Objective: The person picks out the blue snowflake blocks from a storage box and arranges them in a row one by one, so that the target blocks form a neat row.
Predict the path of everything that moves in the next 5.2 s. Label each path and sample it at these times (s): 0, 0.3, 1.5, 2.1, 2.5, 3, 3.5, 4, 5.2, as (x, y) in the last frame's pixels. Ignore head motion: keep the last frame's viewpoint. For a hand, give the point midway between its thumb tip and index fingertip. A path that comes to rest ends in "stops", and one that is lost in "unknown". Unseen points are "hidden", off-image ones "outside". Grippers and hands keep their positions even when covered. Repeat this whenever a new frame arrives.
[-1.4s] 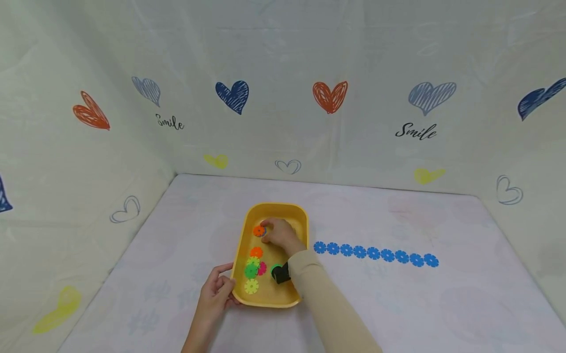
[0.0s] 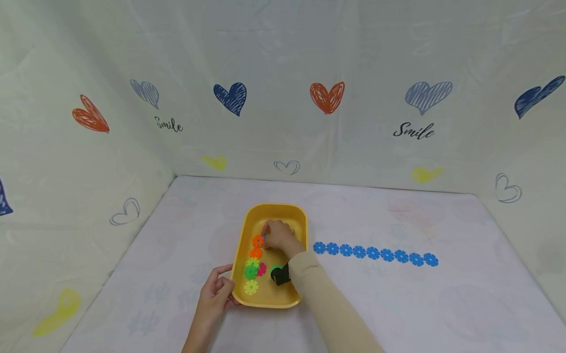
blue snowflake block: (264, 238) (263, 244) (264, 253) (294, 248) (318, 246) (357, 248) (391, 255) (421, 263) (452, 265)
orange snowflake block: (258, 241) (256, 256) stops
right hand: (260, 243) (261, 245) (264, 252) (296, 249) (321, 247) (360, 248) (397, 256) (425, 268) (460, 268)

